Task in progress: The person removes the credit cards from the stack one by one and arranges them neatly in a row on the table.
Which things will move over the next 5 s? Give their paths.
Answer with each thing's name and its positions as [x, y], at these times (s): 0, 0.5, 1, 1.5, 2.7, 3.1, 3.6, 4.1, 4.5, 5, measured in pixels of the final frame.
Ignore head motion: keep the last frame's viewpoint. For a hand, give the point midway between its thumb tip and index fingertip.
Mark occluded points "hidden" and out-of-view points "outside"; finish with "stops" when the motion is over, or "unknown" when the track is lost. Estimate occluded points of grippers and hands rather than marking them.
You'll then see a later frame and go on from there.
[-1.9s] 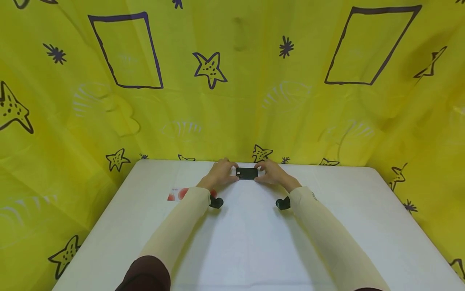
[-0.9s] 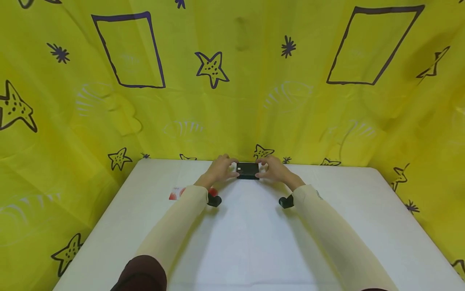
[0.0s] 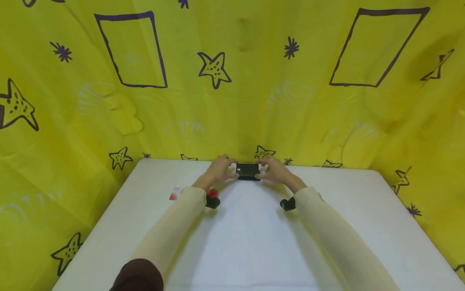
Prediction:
black credit card: [248, 170] [247, 170] [246, 173] [245, 176] [240, 183] [239, 185] [237, 188] [234, 190] [232, 192] [231, 194]
left hand: [242, 170] [241, 172] [240, 174] [238, 178] [234, 185] [233, 186] [230, 190] [228, 192] [226, 193] [225, 195]
right hand: [259, 171] [258, 172] [258, 175] [257, 178] [253, 186] [252, 186] [249, 190] [247, 192] [245, 193] [243, 195]

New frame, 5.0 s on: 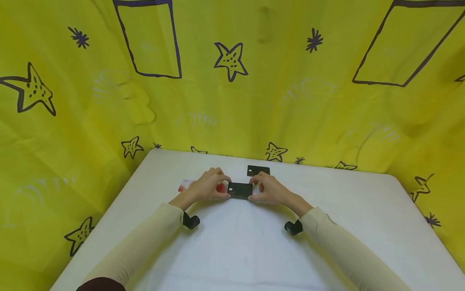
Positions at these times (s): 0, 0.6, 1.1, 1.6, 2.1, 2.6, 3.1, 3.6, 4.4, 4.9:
left hand: [234, 190] [234, 191] [234, 192] [234, 192] [233, 192] [234, 192] [234, 192] [234, 189] [234, 180] [238, 178]
right hand: [253, 192] [252, 193] [252, 194] [251, 194] [252, 194] [251, 194] [251, 194] [252, 190] [257, 185] [261, 181]

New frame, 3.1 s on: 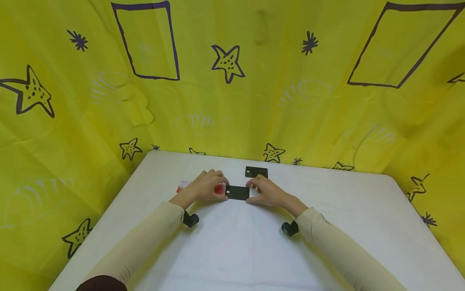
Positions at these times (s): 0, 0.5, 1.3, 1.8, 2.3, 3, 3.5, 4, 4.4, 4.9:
left hand: [232, 193] [232, 189] [232, 181] [236, 179] [241, 176] [250, 173] stops
right hand: [249, 195] [249, 191] [255, 186] [259, 182] [262, 178] [266, 174] stops

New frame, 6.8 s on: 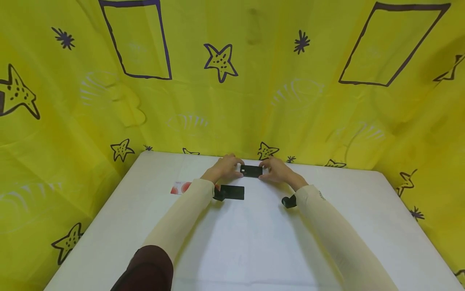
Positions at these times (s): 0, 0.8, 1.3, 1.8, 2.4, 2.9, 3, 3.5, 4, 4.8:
black credit card: [251, 171] [252, 171] [252, 169] [253, 166] [255, 167] [257, 169] [258, 170] [260, 173] [261, 177] [261, 182]
left hand: [247, 172] [247, 171] [248, 168] [249, 165] [250, 167] [253, 169] [253, 170] [255, 173] [256, 177] [255, 182]
right hand: [262, 174] [263, 173] [264, 171] [265, 168] [267, 168] [270, 171] [271, 172] [273, 175] [274, 180] [273, 185]

